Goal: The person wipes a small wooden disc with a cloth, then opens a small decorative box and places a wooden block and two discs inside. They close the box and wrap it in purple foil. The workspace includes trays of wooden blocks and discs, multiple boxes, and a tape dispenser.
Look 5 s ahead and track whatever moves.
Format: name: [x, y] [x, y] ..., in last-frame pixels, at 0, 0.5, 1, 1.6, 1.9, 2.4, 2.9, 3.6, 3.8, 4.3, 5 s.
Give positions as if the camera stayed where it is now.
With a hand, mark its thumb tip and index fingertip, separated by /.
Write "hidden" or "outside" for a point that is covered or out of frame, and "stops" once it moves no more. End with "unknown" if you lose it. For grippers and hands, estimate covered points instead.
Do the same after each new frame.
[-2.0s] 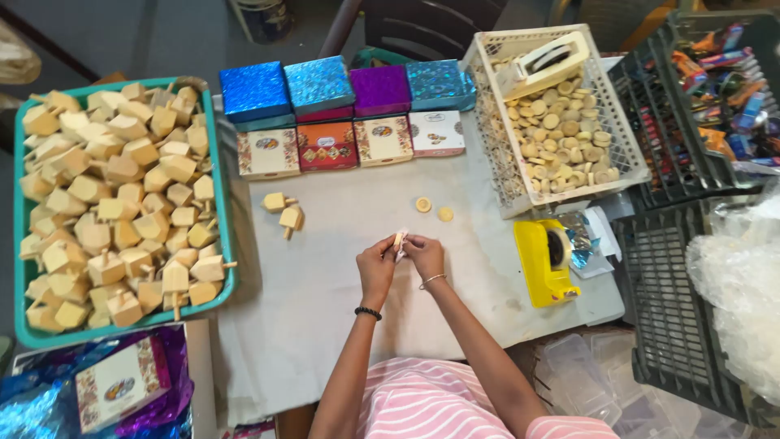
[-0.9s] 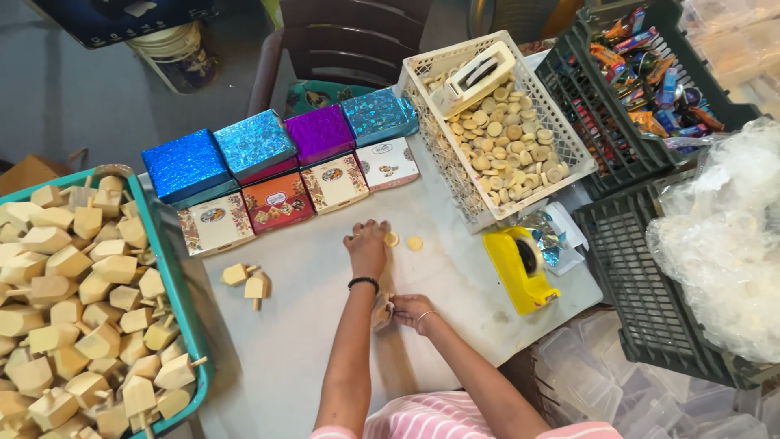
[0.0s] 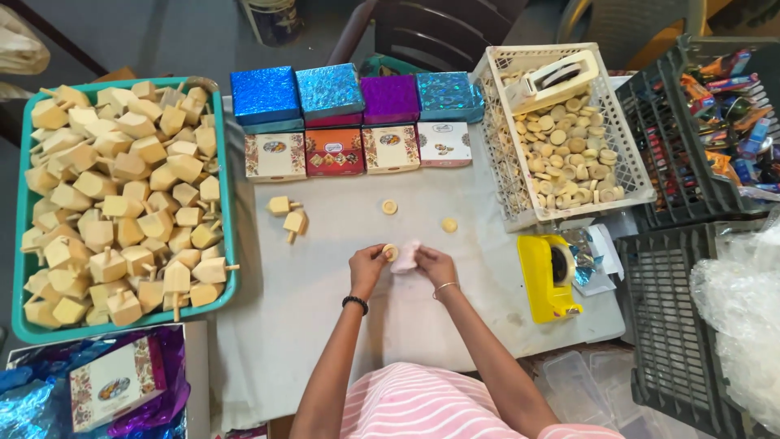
small pale pink cloth: [406, 256] [403, 259] [404, 256] [410, 262] [403, 250] [395, 262] [402, 238] [410, 275] [414, 290] [421, 295] [414, 260]
small wooden disc: [390, 252] [399, 254] [400, 252] [402, 254] [382, 247] [385, 245] [390, 257] [377, 229] [376, 218] stops
small wooden disc: [450, 224] [450, 224] [450, 224] [450, 224] [450, 224] [450, 224] [450, 224] [450, 224] [450, 224] [450, 224] [400, 251]
left hand: [389, 252]/[387, 246] [398, 255]/[401, 252] [400, 256]/[397, 245] [403, 265]/[401, 243] [385, 253]/[381, 237] [387, 253]/[383, 235] [381, 245]/[394, 249] [371, 229]/[374, 220] [373, 218]/[371, 207] [438, 232]/[446, 211] [403, 262]/[403, 242]
right hand: [417, 254]/[416, 248] [401, 258]/[398, 254] [407, 252]/[405, 241] [412, 250]/[406, 252] [412, 241]/[406, 240] [399, 257]/[392, 254] [403, 250]/[394, 246] [417, 265]/[411, 260] [423, 277]/[414, 273] [427, 285]/[421, 280] [422, 259]/[421, 249]

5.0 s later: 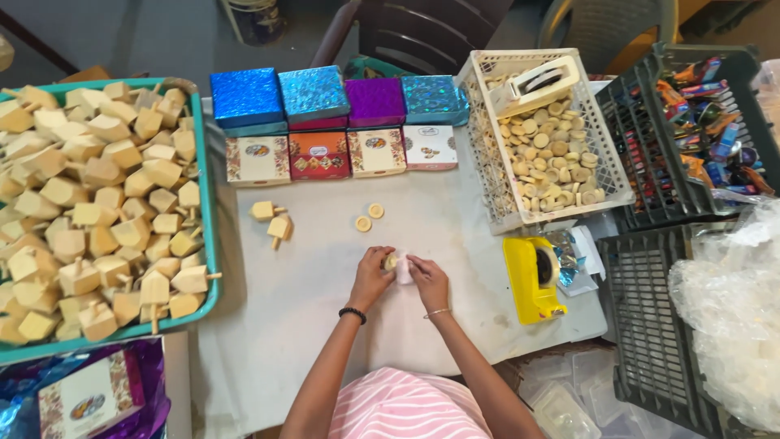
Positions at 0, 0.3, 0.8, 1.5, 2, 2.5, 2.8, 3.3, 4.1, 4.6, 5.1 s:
small pale pink cloth: [403, 268] [393, 278] [387, 287] [380, 279] [383, 275] [368, 295] [369, 295] [371, 287] [374, 288] [375, 290] [388, 296]
small wooden disc: [390, 261] [385, 268] [381, 274] [374, 265] [370, 275] [355, 280] [356, 281] [360, 276] [363, 277] [366, 277] [383, 282]
left hand: [392, 271]/[393, 251] [387, 275]/[382, 254] [381, 277]/[380, 267] [374, 271]/[371, 259] [366, 266]/[370, 274] [360, 282]/[357, 270] [358, 286]/[356, 267] [360, 273]/[366, 265] [358, 270]/[369, 275] [361, 270]/[367, 265] [376, 275]/[382, 270]
right hand: [412, 267]/[411, 258] [395, 274]/[393, 268] [394, 281]/[386, 281] [386, 268]/[376, 267] [389, 282]/[376, 275] [375, 283]/[367, 280] [374, 282]/[363, 278] [382, 281]/[369, 272] [383, 278]/[369, 270] [380, 279]/[371, 267] [395, 285]/[386, 273]

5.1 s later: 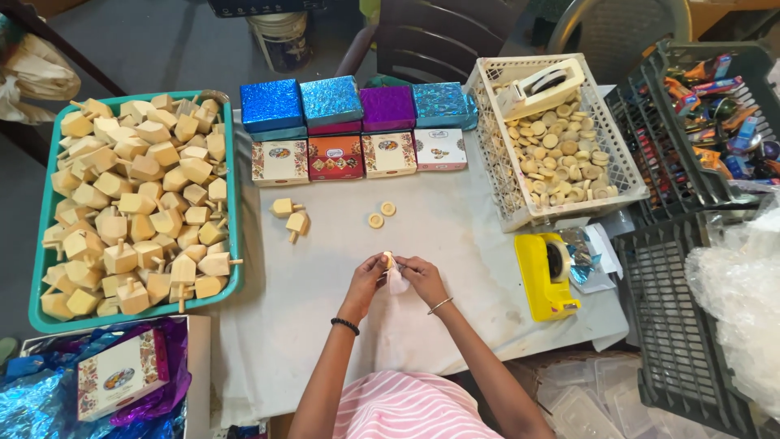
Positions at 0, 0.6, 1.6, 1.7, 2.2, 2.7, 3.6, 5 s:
small pale pink cloth: [396, 279] [397, 298] [400, 297] [401, 293] hidden hidden hidden hidden
small wooden disc: [389, 260] [389, 279] [390, 290] [392, 281] [373, 243] stops
left hand: [384, 256]/[391, 255] [384, 274]/[394, 270] [395, 288]/[398, 286] [396, 281]/[400, 281] [355, 282]/[356, 268] [294, 391]/[302, 392] [302, 408]/[304, 405] [159, 438]/outside
right hand: [403, 269]/[395, 258] [406, 288]/[397, 275] [410, 303]/[395, 294] [410, 300]/[398, 293] [406, 309]/[397, 292] [412, 288]/[405, 273] [421, 282]/[414, 271] unknown

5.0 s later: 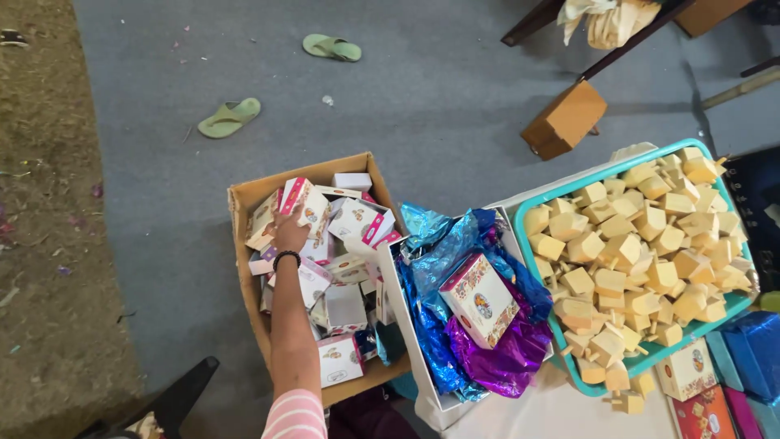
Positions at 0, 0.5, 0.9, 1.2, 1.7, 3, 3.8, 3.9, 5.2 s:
small pale pink cloth: hidden hidden hidden outside outside [546, 418] outside outside [539, 407]
cream floral box lid: [305, 207] [294, 281] outside outside [544, 391] outside outside outside outside
white box base: hidden hidden [531, 367] [526, 364] [521, 361] [536, 386] stops
left hand: [310, 228]/[304, 208] [302, 307]/[291, 284] [497, 420]/[507, 421] [534, 417]/[565, 414] [522, 379]/[538, 333] outside/[566, 385] outside/[595, 429] outside/[588, 419] outside/[585, 395]

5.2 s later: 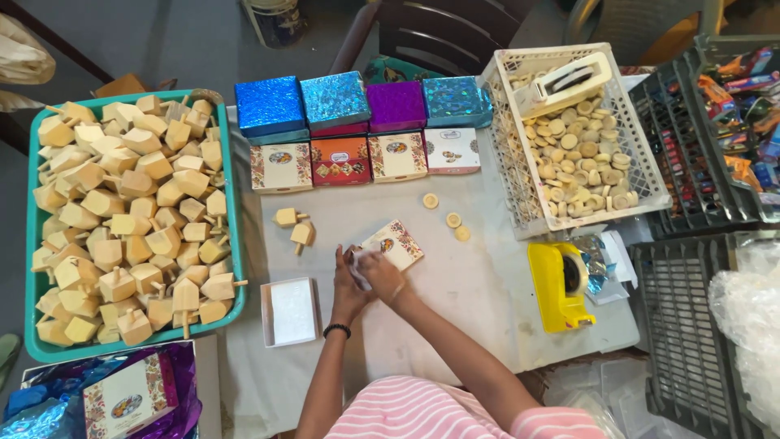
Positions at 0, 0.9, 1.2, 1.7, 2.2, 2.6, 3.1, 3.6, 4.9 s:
small pale pink cloth: [361, 270] [377, 277] [420, 235] [415, 228] [371, 270] [407, 225] [409, 221] [416, 234] [406, 220]
left hand: [385, 290]/[337, 243] [383, 290]/[342, 242] [385, 290]/[345, 242] [387, 288]/[349, 243] [385, 282]/[350, 242] [391, 291]/[352, 243] [391, 291]/[354, 244] [390, 291]/[351, 243] [391, 289]/[357, 246]
right hand: [367, 277]/[359, 270] [387, 287]/[377, 282] [427, 243]/[421, 234] [416, 231]/[416, 224] [371, 284]/[369, 283] [414, 230]/[406, 223] [408, 230]/[405, 227] [418, 244]/[417, 243] [415, 222]/[408, 214]

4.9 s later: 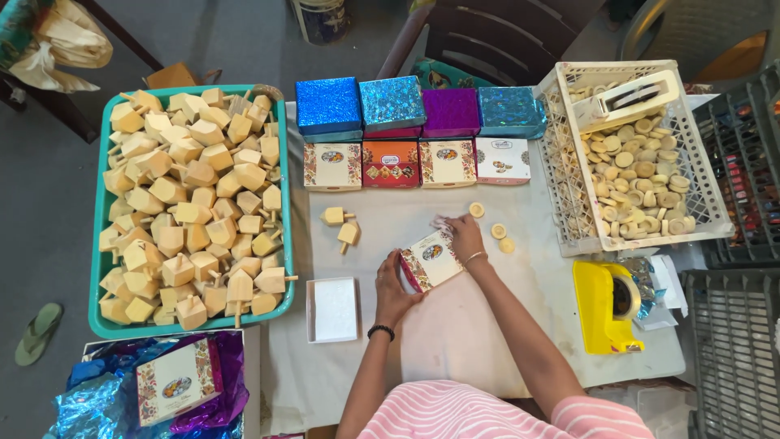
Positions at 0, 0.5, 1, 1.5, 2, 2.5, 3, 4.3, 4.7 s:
small pale pink cloth: [444, 227] [460, 229] [440, 237] [454, 230] [450, 283] [481, 288] [459, 262] [524, 322] [470, 292]
cream floral box lid: [431, 260] [428, 250] [422, 258] [422, 247] [429, 248] [453, 244] [449, 295] [525, 270] [525, 270]
white box base: [333, 310] [333, 310] [333, 310] [333, 310] [333, 310] [333, 310] [333, 310] [334, 289] [405, 276]
left hand: [426, 295]/[396, 250] [429, 301]/[401, 260] [431, 295]/[405, 241] [425, 284]/[408, 249] [411, 271]/[413, 252] [454, 274]/[454, 227] [427, 278]/[456, 278] [355, 299]/[325, 282] [392, 305]/[394, 301]
right hand: [453, 229]/[446, 220] [456, 239]/[462, 229] [446, 249]/[443, 241] [456, 240]/[460, 234] [447, 295]/[450, 289] [487, 296]/[489, 287] [458, 279]/[453, 271] [529, 326]/[531, 320] [476, 298]/[479, 290]

